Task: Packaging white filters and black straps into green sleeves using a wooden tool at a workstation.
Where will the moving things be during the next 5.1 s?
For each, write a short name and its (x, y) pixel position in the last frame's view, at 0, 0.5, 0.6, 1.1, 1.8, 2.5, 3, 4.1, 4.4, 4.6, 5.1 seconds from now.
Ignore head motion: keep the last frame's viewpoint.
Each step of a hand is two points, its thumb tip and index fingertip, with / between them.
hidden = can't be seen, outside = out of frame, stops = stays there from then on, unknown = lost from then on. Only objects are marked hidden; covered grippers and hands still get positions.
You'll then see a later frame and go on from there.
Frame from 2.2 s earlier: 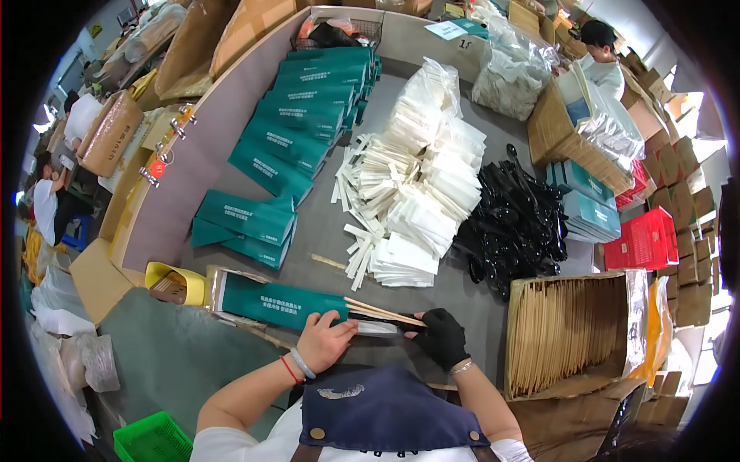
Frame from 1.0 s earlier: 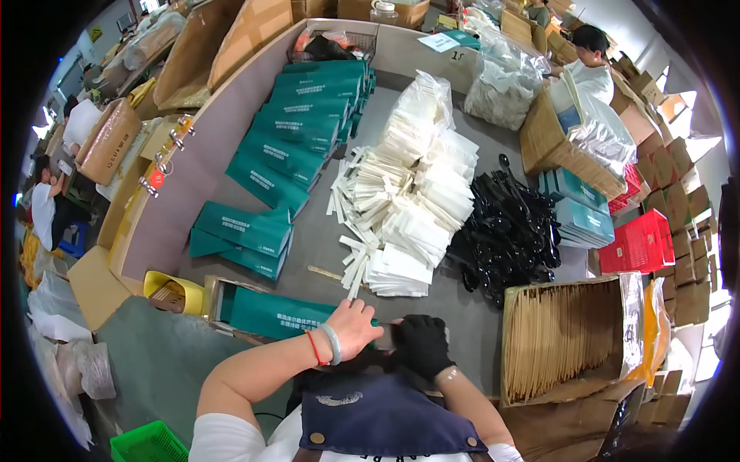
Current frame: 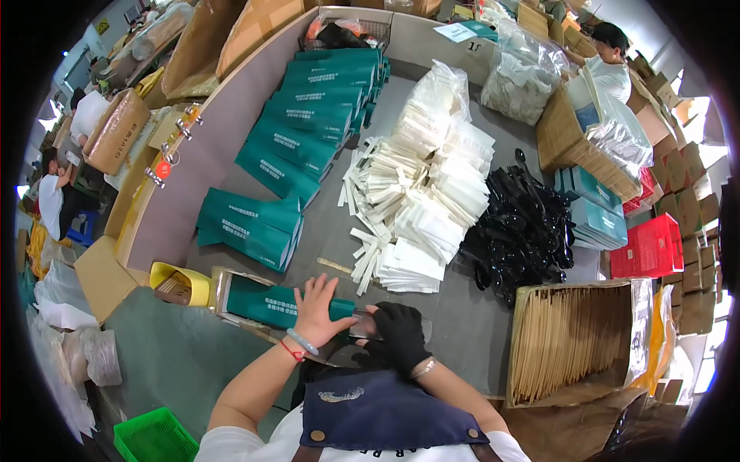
metal guide scoop: (372, 327) (388, 327) (388, 327) (388, 327) (388, 327) (388, 327) (388, 327) (395, 314) (404, 310) (399, 313) (385, 325)
green paper sleeve: (287, 305) (287, 305) (287, 305) (287, 305) (287, 305) (287, 305) (285, 308) (276, 282) (235, 247) stops
wooden chopsticks: hidden hidden hidden (593, 328) (501, 251) (421, 323) (386, 327) hidden hidden hidden hidden
black plastic spoon: hidden hidden hidden hidden hidden (403, 332) (387, 317) hidden hidden hidden hidden
white napkin packet: hidden hidden hidden (410, 263) (397, 322) (384, 330) (376, 329) hidden hidden hidden hidden
left hand: (353, 315)/(334, 276) (349, 263)/(341, 264) (347, 262)/(339, 262) (393, 255)/(386, 252) (378, 321)/(372, 316) (356, 353)/(365, 338) (341, 343)/(346, 309) (336, 316)/(351, 304) (330, 304)/(327, 285) (349, 325)/(343, 295) (341, 324)/(320, 291)
right hand: (364, 342)/(375, 310) (561, 349)/(566, 351) (561, 352)/(561, 358) (576, 357)/(574, 360) (481, 281)/(494, 280) (430, 346)/(436, 331) (422, 338)/(421, 329) (410, 337)/(422, 311) (416, 334)/(433, 312) (411, 337)/(428, 313) (401, 346)/(414, 317)

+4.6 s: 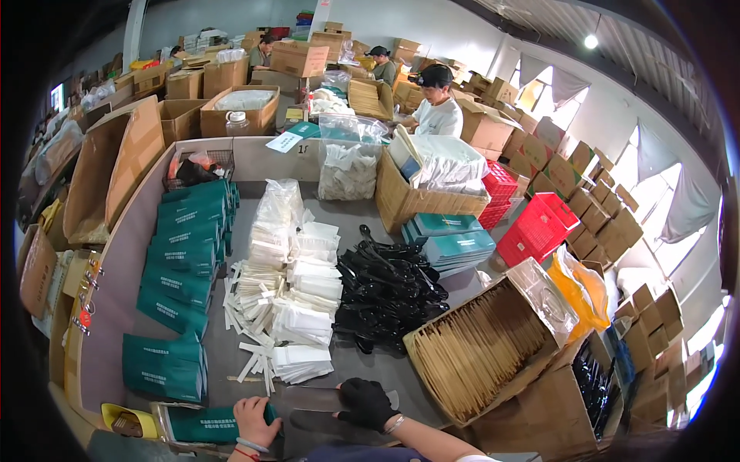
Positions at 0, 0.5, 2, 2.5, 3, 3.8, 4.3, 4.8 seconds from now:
metal guide scoop: (318, 400) (311, 414) stops
green paper sleeve: (217, 424) (217, 424) (217, 424) (217, 424) (217, 424) (217, 424) (217, 424) (233, 424)
wooden chopsticks: hidden hidden hidden hidden (420, 317) (303, 396) (313, 412) (319, 419)
white napkin packet: hidden hidden hidden (301, 359) (302, 360) (310, 414) (305, 419) hidden
left hand: (284, 424)/(266, 402) (277, 426)/(247, 405) (298, 364)/(293, 358) (291, 371)/(287, 354) (290, 369)/(288, 362) (295, 434)/(295, 422) (291, 442)/(286, 419) (302, 434)/(294, 404)
right hand: (336, 414)/(340, 390) (333, 425)/(331, 398) (483, 369)/(487, 366) (486, 363)/(491, 357) (426, 352)/(430, 346) (338, 396)/(334, 387) (345, 410)/(334, 400) (336, 415)/(333, 412)

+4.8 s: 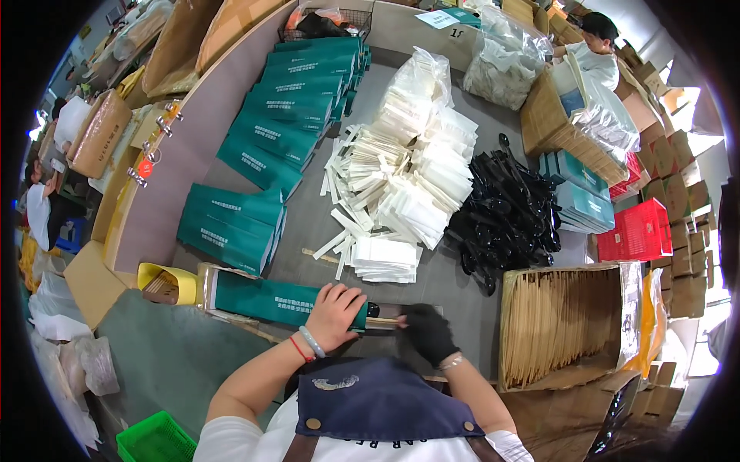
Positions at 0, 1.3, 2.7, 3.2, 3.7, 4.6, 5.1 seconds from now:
metal guide scoop: (390, 315) (376, 323) (384, 319) stops
green paper sleeve: (289, 304) (232, 209) stops
green paper sleeve: hidden (276, 300) (276, 300) (276, 300) (276, 300) (277, 301) (296, 303)
wooden chopsticks: hidden hidden (577, 318) (480, 243) (385, 291) (377, 319) (382, 320)
white napkin packet: hidden hidden (392, 251) (399, 307) (380, 315) (367, 312) hidden
left hand: (358, 332)/(367, 299) (343, 314)/(315, 272) (374, 259)/(374, 238) (377, 306)/(372, 292) (352, 340)/(366, 320) (335, 332)/(339, 297) (361, 331)/(374, 299)
right hand: (402, 325)/(402, 320) (388, 340)/(398, 310) (556, 347)/(556, 348) (481, 275)/(486, 274) (408, 318)/(414, 314) (410, 327)/(400, 311) (382, 328)/(389, 316)

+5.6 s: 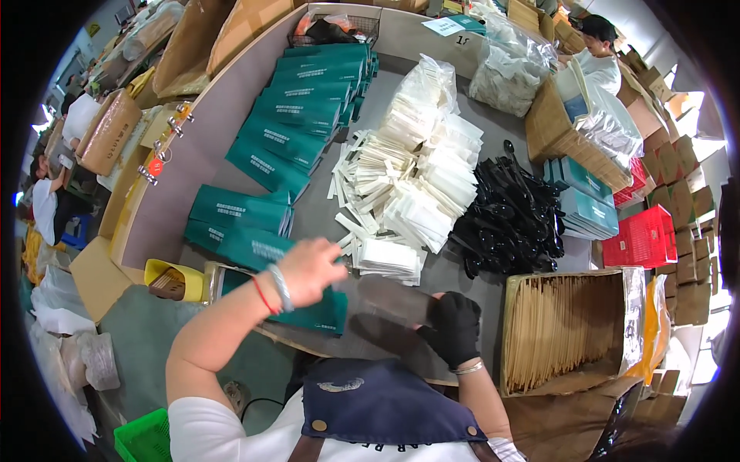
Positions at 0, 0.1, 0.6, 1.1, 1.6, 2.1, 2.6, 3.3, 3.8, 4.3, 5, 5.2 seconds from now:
metal guide scoop: (399, 301) (406, 302) (380, 322) (396, 322) stops
green paper sleeve: (266, 252) (235, 217) stops
wooden chopsticks: hidden hidden hidden hidden hidden (574, 309) (507, 191) (506, 197) (430, 280) (480, 201) (470, 287) (415, 304)
black plastic spoon: hidden hidden hidden hidden hidden hidden hidden hidden (453, 319) (434, 321) (447, 319) (397, 313)
bunch of black plastic spoons: hidden hidden hidden hidden hidden hidden (537, 199) (528, 218) (461, 267) (462, 293) stops
white napkin packet: hidden hidden hidden hidden (391, 256) (390, 254) (377, 260) (376, 286) (381, 325) (377, 321) (369, 318) (371, 319)
left hand: (321, 284)/(332, 277) (304, 262)/(307, 252) (347, 318)/(321, 277) (326, 254)/(322, 246) (369, 260)/(367, 251) (368, 262)/(371, 242) (358, 272)/(357, 255) (361, 297)/(359, 279) (361, 327)/(370, 314) (360, 322)/(362, 318) (357, 335)/(363, 326) (350, 345)/(361, 328)
right hand: (415, 331)/(432, 302) (421, 330)/(439, 302) (400, 344)/(411, 313) (485, 312)/(502, 302) (549, 348)/(550, 350) (558, 338)/(557, 334) (521, 220)/(533, 196) (517, 225)/(534, 211) (455, 300)/(470, 279) (495, 230)/(504, 213) (444, 322)/(450, 314) (424, 333)/(432, 314)

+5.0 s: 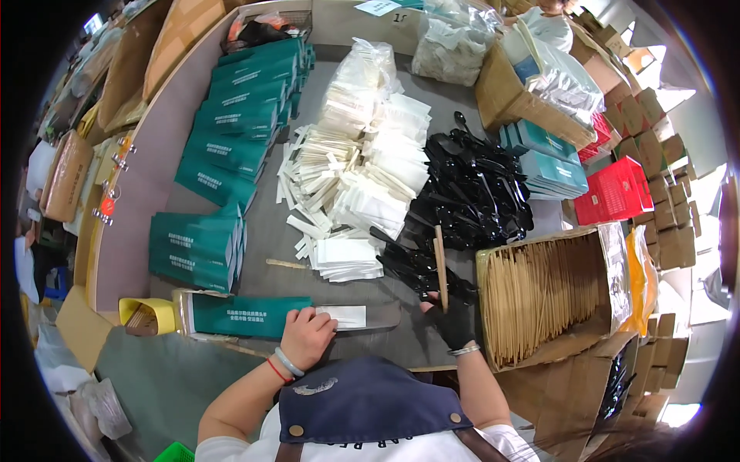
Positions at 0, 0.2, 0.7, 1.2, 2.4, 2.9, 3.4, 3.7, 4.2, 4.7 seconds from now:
metal guide scoop: (375, 316) (375, 316) (375, 316) (375, 316) (357, 315) stops
green paper sleeve: (251, 315) (251, 315) (251, 316) (260, 314) (187, 251) stops
wooden chopsticks: (441, 268) (385, 295) (352, 320) (358, 321) hidden hidden hidden hidden hidden hidden
wooden chopsticks: hidden hidden hidden hidden hidden hidden hidden hidden (386, 230) (406, 247)
black plastic spoon: (422, 305) (369, 307) (351, 309) (346, 310) hidden hidden hidden hidden hidden hidden
white napkin packet: hidden hidden hidden hidden hidden hidden hidden (357, 251) (359, 251) (366, 292)
left hand: (332, 335)/(336, 326) (329, 346)/(335, 328) (313, 339)/(309, 307) (328, 336)/(332, 300) (320, 319)/(287, 281) (311, 259)/(303, 231) (300, 252)/(301, 252) (338, 262)/(335, 246) (339, 264)/(342, 253) (349, 301)/(344, 290)
right hand: (419, 308)/(425, 298) (399, 323)/(405, 303) (388, 325)/(378, 309) (373, 324)/(373, 315) (379, 335)/(392, 303) (373, 308)/(380, 285) (544, 315)/(547, 318) (550, 315)/(547, 320) (406, 250)/(413, 244) (424, 267)/(426, 261)

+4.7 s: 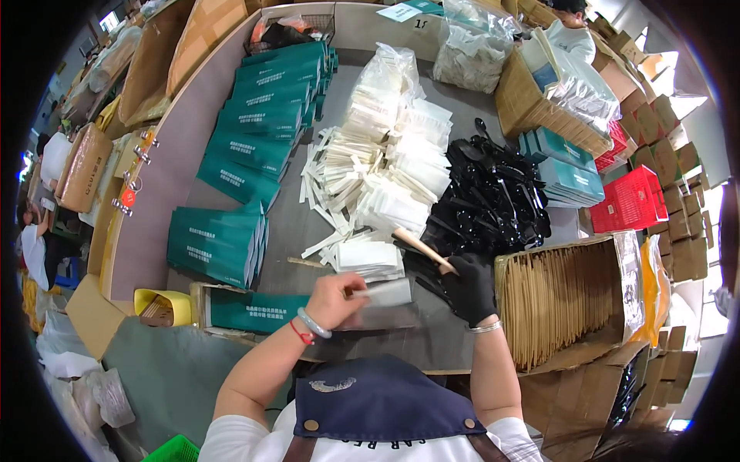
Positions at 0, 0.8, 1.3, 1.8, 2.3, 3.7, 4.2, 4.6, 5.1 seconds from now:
metal guide scoop: (379, 316) (379, 316) (379, 316) (376, 301) (374, 318) (383, 319) stops
green paper sleeve: (267, 312) (267, 312) (281, 314) (234, 279) (207, 234) stops
wooden chopsticks: (424, 249) (379, 317) (382, 320) hidden hidden hidden hidden hidden hidden
wooden chopsticks: hidden hidden hidden hidden hidden (556, 283) (419, 253) (402, 262) (345, 306)
black plastic spoon: (434, 289) (374, 309) (366, 310) hidden hidden hidden hidden hidden hidden
black plastic spoon: hidden hidden hidden hidden hidden hidden hidden (414, 254) (360, 313)
white napkin packet: (384, 293) (357, 314) hidden hidden hidden hidden hidden hidden hidden
white napkin packet: hidden hidden hidden hidden hidden (365, 258) (372, 312) (369, 316) (362, 322)
left hand: (366, 302)/(362, 291) (334, 338)/(332, 305) (351, 334)/(355, 300) (300, 298)/(311, 289) (335, 318)/(303, 281) (347, 270)/(342, 258) (355, 316)/(353, 312) (354, 323)/(353, 322) (347, 342)/(353, 327)
right hand: (441, 269)/(443, 263) (412, 325)/(402, 309) (395, 321)/(396, 316) (394, 330)/(406, 300) (395, 339)/(402, 306) (553, 317)/(557, 315) (437, 274)/(446, 269) (425, 282)/(432, 277) (378, 316)/(383, 311)

